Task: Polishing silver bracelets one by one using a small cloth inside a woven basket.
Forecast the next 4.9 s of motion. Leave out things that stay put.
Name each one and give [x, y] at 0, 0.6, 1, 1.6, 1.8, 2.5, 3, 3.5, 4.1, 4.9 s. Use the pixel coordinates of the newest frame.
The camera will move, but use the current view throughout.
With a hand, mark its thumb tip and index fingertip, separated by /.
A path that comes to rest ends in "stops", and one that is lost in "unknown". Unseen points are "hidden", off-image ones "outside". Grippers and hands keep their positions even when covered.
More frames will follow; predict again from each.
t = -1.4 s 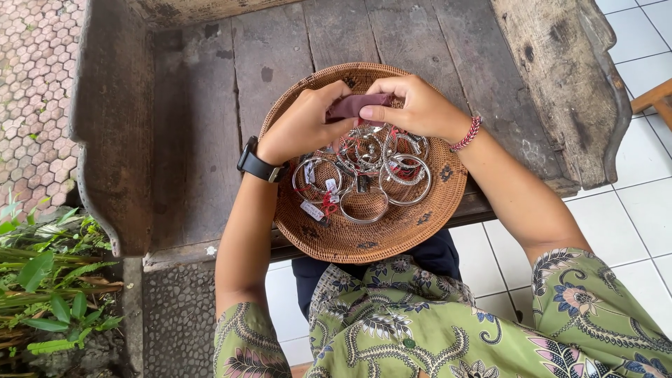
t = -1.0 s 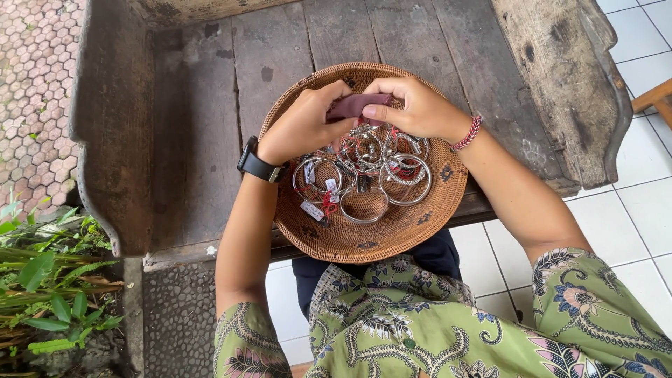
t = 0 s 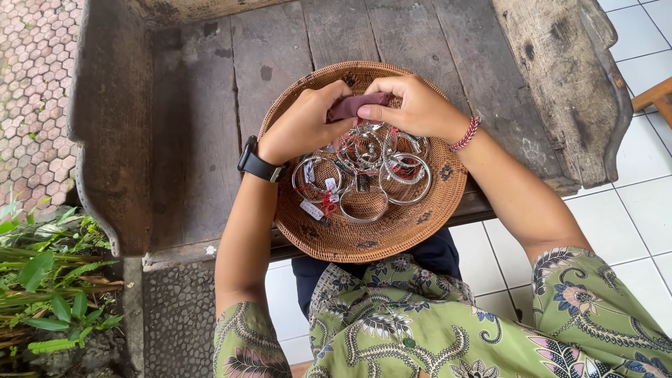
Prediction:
maroon polishing cloth: [355, 107] [355, 109] [355, 111] [355, 101] [355, 105] [353, 107] [352, 121] [352, 112] [362, 106] [358, 103]
silver bangle bracelet: hidden hidden hidden hidden [365, 120] hidden hidden hidden [345, 114] hidden
left hand: [351, 123]/[353, 111] [352, 124]/[354, 112] [352, 122]/[352, 111] [347, 115]/[342, 111] [353, 119]/[343, 115] [349, 118]/[344, 105] [345, 138]/[338, 122] [342, 139]/[331, 125] [355, 132]/[341, 127] [342, 111]/[353, 126]
right hand: [359, 111]/[361, 113] [359, 114]/[361, 114] [359, 116]/[358, 114] [361, 106]/[355, 99] [356, 111]/[362, 111] [357, 111]/[360, 108] [361, 122]/[356, 119] [356, 110]/[364, 108] [365, 102]/[351, 102] [369, 99]/[353, 94]

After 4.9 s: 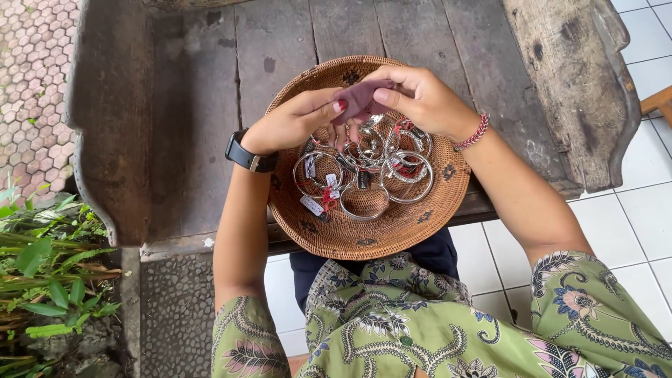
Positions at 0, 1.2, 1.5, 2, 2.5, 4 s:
maroon polishing cloth: [361, 100] [353, 108] [353, 116] [363, 115] [398, 65] [365, 110]
left hand: [345, 107]/[356, 122] [343, 87]/[342, 110] [346, 96]/[327, 115] [350, 104]/[343, 117] [334, 87]/[337, 100] [346, 113]/[349, 121]
right hand: [373, 96]/[357, 90] [365, 106]/[360, 102] [365, 111]/[353, 104] [370, 101]/[371, 97] [402, 58]/[396, 40] [373, 105]/[361, 102]

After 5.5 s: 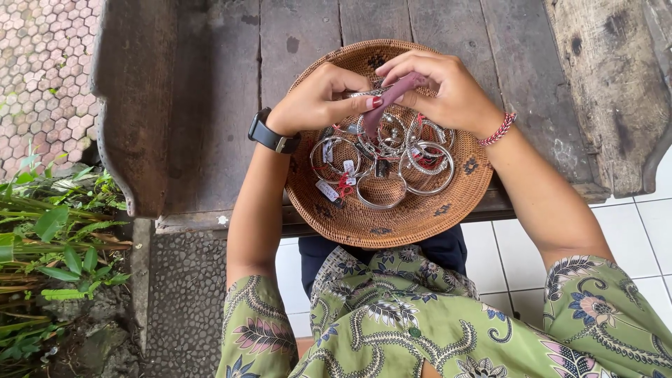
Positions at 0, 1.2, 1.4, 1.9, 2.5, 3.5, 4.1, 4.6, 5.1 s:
silver bangle bracelet: [370, 94] [376, 91] [377, 90] [378, 94] [381, 94] [381, 97] [382, 91] [382, 100] [385, 95]
left hand: [379, 101]/[353, 117] [375, 98]/[354, 119] [376, 96]/[367, 118] [375, 104]/[365, 122] [376, 103]/[363, 122] [374, 111]/[368, 126] [377, 102]/[373, 120] [379, 118]/[377, 129] [379, 117]/[382, 126]
right hand: [390, 97]/[385, 85] [394, 99]/[386, 86] [394, 94]/[384, 83] [396, 99]/[391, 96] [398, 98]/[392, 93] [400, 90]/[392, 84] [399, 88]/[387, 80] [390, 101]/[386, 84] [402, 84]/[391, 81]

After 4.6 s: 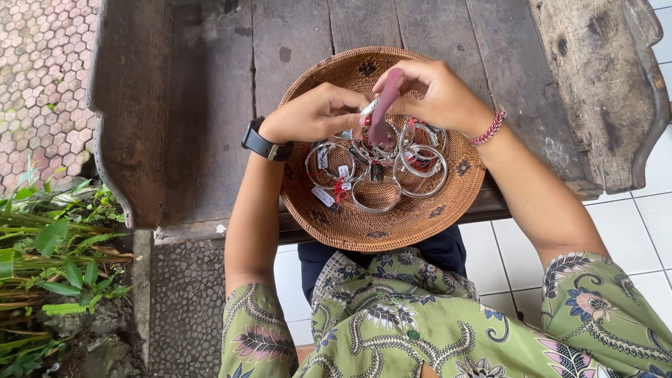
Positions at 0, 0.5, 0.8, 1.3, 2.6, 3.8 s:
silver bangle bracelet: [372, 106] [374, 101] [376, 101] [373, 102] [362, 86] [360, 85]
right hand: [381, 106]/[375, 91] [391, 90]/[381, 87] [391, 91]/[380, 84] [389, 95]/[380, 85] [384, 100]/[385, 87] [383, 104]/[382, 90]

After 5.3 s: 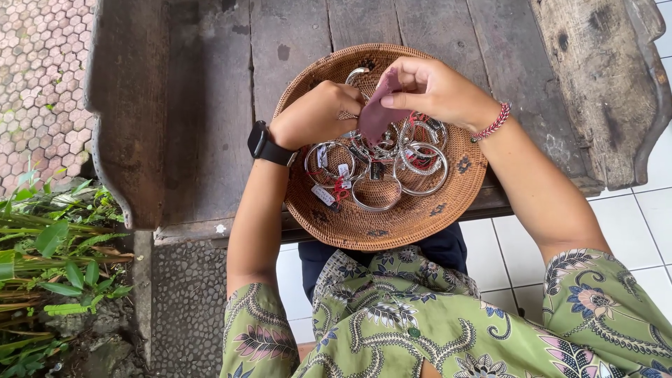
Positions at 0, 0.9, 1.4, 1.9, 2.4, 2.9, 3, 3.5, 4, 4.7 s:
maroon polishing cloth: [381, 108] [393, 101] [392, 110] [386, 105] [386, 114] [383, 124] [384, 120] [400, 87] [391, 82] [417, 41]
silver bangle bracelet: [360, 85] [359, 103] [351, 110] [350, 110] [348, 108] [348, 108] [347, 109] [366, 84] [370, 88] [379, 94]
left hand: [363, 124]/[358, 128] [377, 145]/[372, 137] [380, 161]/[379, 141] [385, 170]/[387, 143] [381, 170]/[385, 153] [368, 163]/[372, 152] [374, 167]/[377, 158] [379, 126]/[383, 122] [373, 127]/[378, 125] [373, 105]/[379, 113]
right hand: [383, 104]/[376, 93] [390, 93]/[380, 88] [386, 102]/[376, 102] [381, 105]/[373, 102] [371, 111]/[398, 116] [373, 128]/[379, 124] [374, 121]/[396, 125] [401, 100]/[389, 72] [393, 96]/[378, 63] [420, 42]/[416, 23]

